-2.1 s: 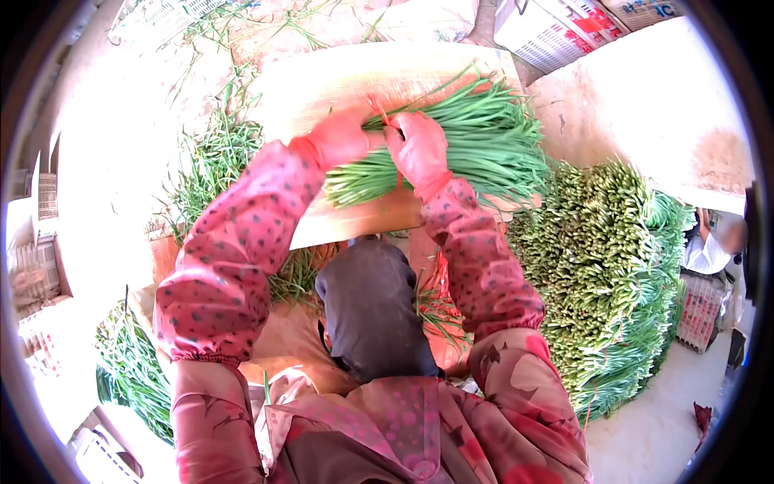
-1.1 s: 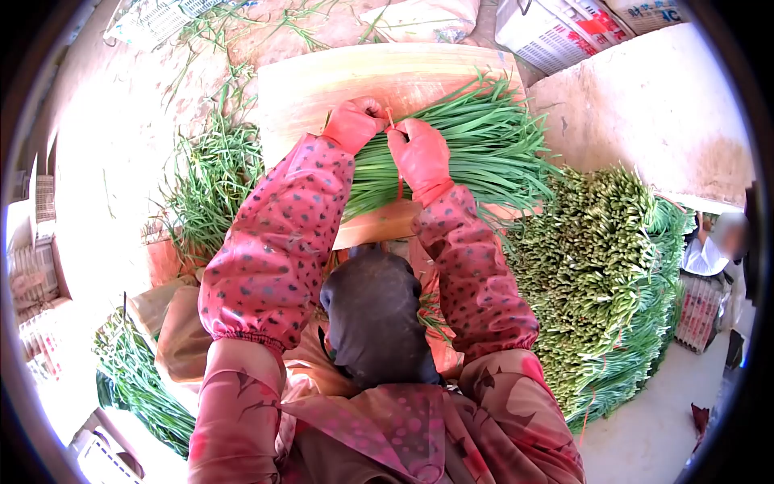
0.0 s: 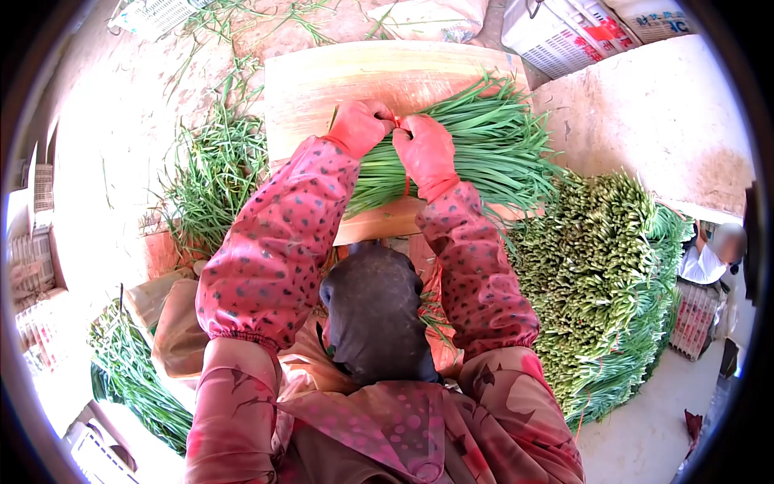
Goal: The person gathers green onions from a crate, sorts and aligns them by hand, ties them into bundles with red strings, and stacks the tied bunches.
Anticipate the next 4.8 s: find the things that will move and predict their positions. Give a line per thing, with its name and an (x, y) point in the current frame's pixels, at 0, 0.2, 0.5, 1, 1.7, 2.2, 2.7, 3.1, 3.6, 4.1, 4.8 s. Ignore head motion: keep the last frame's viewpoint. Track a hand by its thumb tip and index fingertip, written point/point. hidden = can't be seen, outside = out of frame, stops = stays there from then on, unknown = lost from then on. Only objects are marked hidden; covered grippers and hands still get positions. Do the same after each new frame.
bundle of green onions: (457, 151) (457, 151) (457, 151) (457, 151) (439, 161) (496, 137) (465, 87) (459, 60) (399, 115) (402, 120) (401, 162)
red string: (399, 126) (400, 128) (407, 182) (403, 165) (409, 173) (413, 153) (382, 135) (357, 121) (370, 155) (361, 140) (376, 154)
left hand: (391, 125)/(391, 121) (392, 119)/(392, 116) (400, 122)/(396, 118) (371, 112)/(357, 95) (410, 161)/(397, 120) (422, 186)/(405, 99) (381, 156)/(389, 129) (387, 155)/(398, 104) (371, 197)/(331, 121) (357, 185)/(351, 124) (331, 136)/(306, 82)
right hand: (398, 128)/(404, 130) (396, 128)/(405, 133) (395, 126)/(402, 122) (395, 126)/(400, 126) (420, 208)/(401, 206) (397, 196)/(406, 166) (380, 164)/(397, 119) (369, 162)/(379, 134) (372, 193)/(367, 185) (367, 140)/(361, 145) (373, 99)/(373, 104)

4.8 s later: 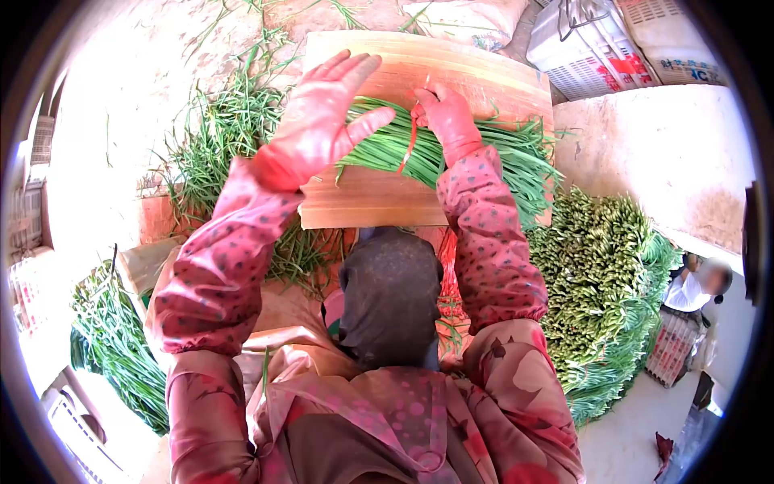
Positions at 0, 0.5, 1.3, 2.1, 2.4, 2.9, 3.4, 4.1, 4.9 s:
red string: (411, 143) (424, 147) (437, 160) (430, 155) (430, 154) (428, 153) (417, 158) stops
single green onion stalk: hidden hidden hidden hidden (335, 138) (189, 128) hidden hidden hidden
left hand: (391, 116)/(370, 59) (347, 96)/(347, 75) (274, 133)/(292, 112) (332, 144)/(332, 132) (326, 143)/(325, 139) (143, 180)/(134, 180) (359, 182)/(363, 153) (379, 192)/(372, 114) (385, 172)/(378, 123)
right hand: (418, 90)/(415, 95) (415, 106)/(425, 106) (452, 108)/(441, 119) (429, 106)/(422, 112) (427, 106)/(420, 113) (422, 104)/(421, 108) (396, 152)/(402, 117) (435, 118)/(450, 106) (419, 114)/(419, 122)

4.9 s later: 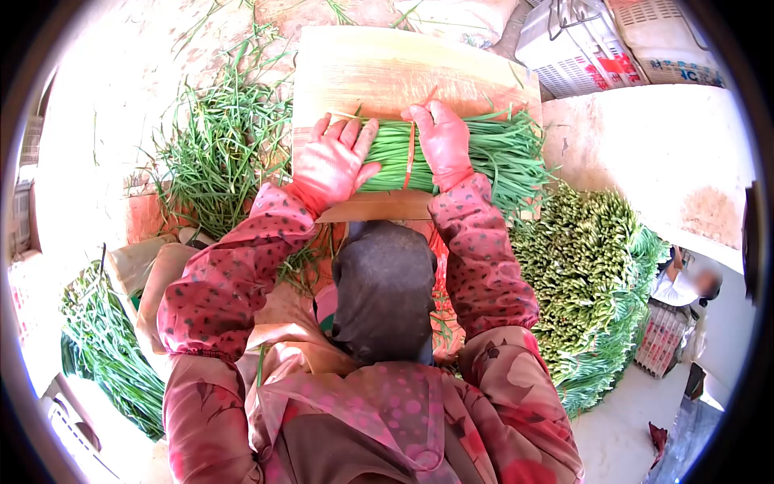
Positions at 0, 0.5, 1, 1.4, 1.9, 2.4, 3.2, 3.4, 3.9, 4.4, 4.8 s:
bundle of green onions: (423, 154) (443, 149) (429, 158) (433, 163) (447, 156) (279, 163) (106, 296) (97, 311) (99, 315) (112, 297) (120, 278)
red string: (411, 152) (416, 153) hidden hidden hidden (303, 197) (113, 296) (105, 312) (91, 307) (95, 290) (110, 270)
left hand: (379, 166)/(372, 117) (376, 185)/(370, 140) (429, 158)/(428, 140) (435, 185)/(430, 123) (408, 168)/(398, 138) (251, 201)/(314, 183) (100, 312)/(120, 276) (92, 329)/(111, 289) (88, 335)/(96, 293) (96, 309)/(94, 279) (104, 289)/(113, 255)
right hand: (413, 109)/(412, 116) (415, 116)/(422, 122) (444, 123)/(428, 125) (441, 122)/(428, 119) (444, 204)/(431, 194) (338, 303)/(366, 224) (187, 326)/(178, 296) (169, 336)/(165, 323) (224, 398)/(226, 395) (171, 365)/(175, 359) (251, 353)/(253, 317)

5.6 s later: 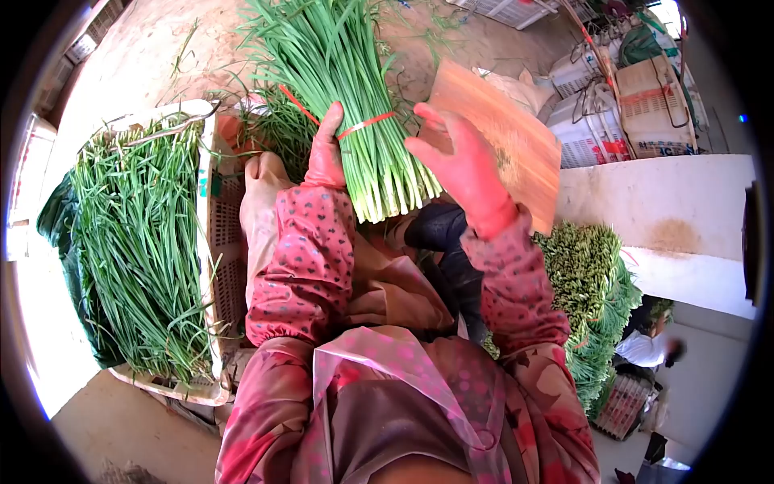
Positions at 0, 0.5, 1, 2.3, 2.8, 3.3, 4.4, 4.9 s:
bundle of green onions: (357, 103) (343, 107) (319, 103) (328, 102) (331, 105) (328, 109) (431, 166) (424, 168)
red string: (365, 123) (367, 128) (356, 126) (365, 133) (359, 128) (342, 121) (410, 246) (403, 249)
left hand: (333, 105)/(370, 99) (345, 113)/(353, 105) (335, 108)/(324, 98) (349, 114)/(336, 101) (339, 112)/(330, 102) (313, 112)/(326, 102) (403, 212)/(425, 195) (391, 210)/(423, 207)
right hand: (399, 151)/(416, 112) (401, 169)/(404, 161) (451, 260)/(463, 252) (377, 164)/(380, 161) (391, 225)/(399, 224) (395, 232)/(408, 235) (552, 71)/(554, 60) (510, 118)/(507, 101)

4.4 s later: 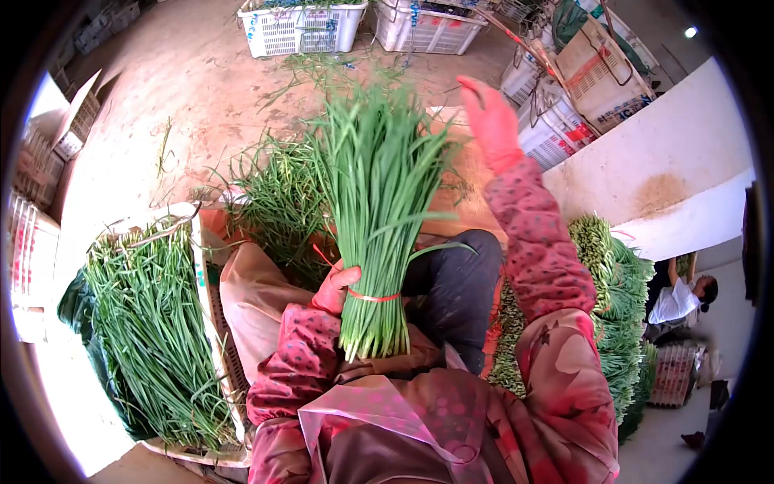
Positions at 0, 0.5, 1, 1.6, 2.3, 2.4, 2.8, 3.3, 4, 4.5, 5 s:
bundle of green onions: (375, 224) (373, 226) (372, 225) (371, 225) (377, 240) (378, 245) (375, 242) (378, 241) (402, 258) (375, 231) (477, 248)
red string: (374, 298) (371, 301) (369, 299) (372, 297) (378, 294) (379, 293) (378, 293) (383, 288) (406, 294) (378, 264) (470, 295)
left hand: (357, 270)/(379, 250) (351, 270)/(384, 260) (350, 269)/(377, 255) (354, 269)/(377, 251) (366, 270)/(386, 257) (367, 270)/(386, 259) (372, 270)/(388, 260) (374, 266)/(385, 254) (406, 276)/(399, 250) (365, 239)/(392, 253) (509, 148)/(516, 159)
right hand: (459, 95)/(459, 83) (420, 160)/(414, 146) (466, 134)/(456, 137) (410, 143)/(409, 149) (420, 177)/(411, 180) (411, 201)/(406, 201) (403, 261)/(413, 258) (445, 314)/(440, 300) (374, 220)/(369, 204) (412, 229)/(416, 222) (501, 284)/(488, 256)

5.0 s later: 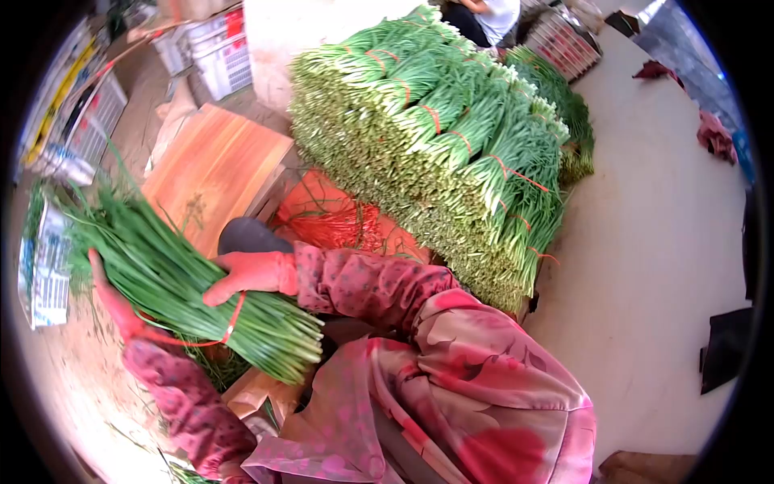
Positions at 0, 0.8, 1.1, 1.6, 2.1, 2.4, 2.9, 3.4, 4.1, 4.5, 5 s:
bundle of green onions: (193, 288) (583, 162) (520, 185) (484, 149) (484, 149) (484, 149) (484, 149) (484, 149) (484, 149) hidden hidden
red string: (235, 317) (584, 163) (513, 191) (511, 167) (511, 167) (511, 167) (511, 167) hidden hidden hidden hidden
red string: hidden hidden hidden hidden hidden hidden (343, 257) (183, 193) (203, 212) hidden hidden
left hand: (95, 249)/(116, 222) (180, 209)/(195, 205) (182, 210)/(193, 205) (206, 228)/(194, 220) (185, 281)/(173, 270) (182, 285)/(170, 272) (183, 282)/(168, 270) (191, 339)/(172, 333) (195, 311)/(195, 306) (188, 317)/(186, 311) outside
right hand: (213, 306)/(195, 291) (599, 167)/(570, 157) (524, 184)/(513, 192) (438, 161)/(437, 165) (319, 255)/(324, 257) (321, 266)/(329, 268) (347, 266)/(350, 267) (195, 205)/(189, 205) (202, 208)/(193, 211) (210, 211)/(201, 208) (152, 316)/(147, 315)

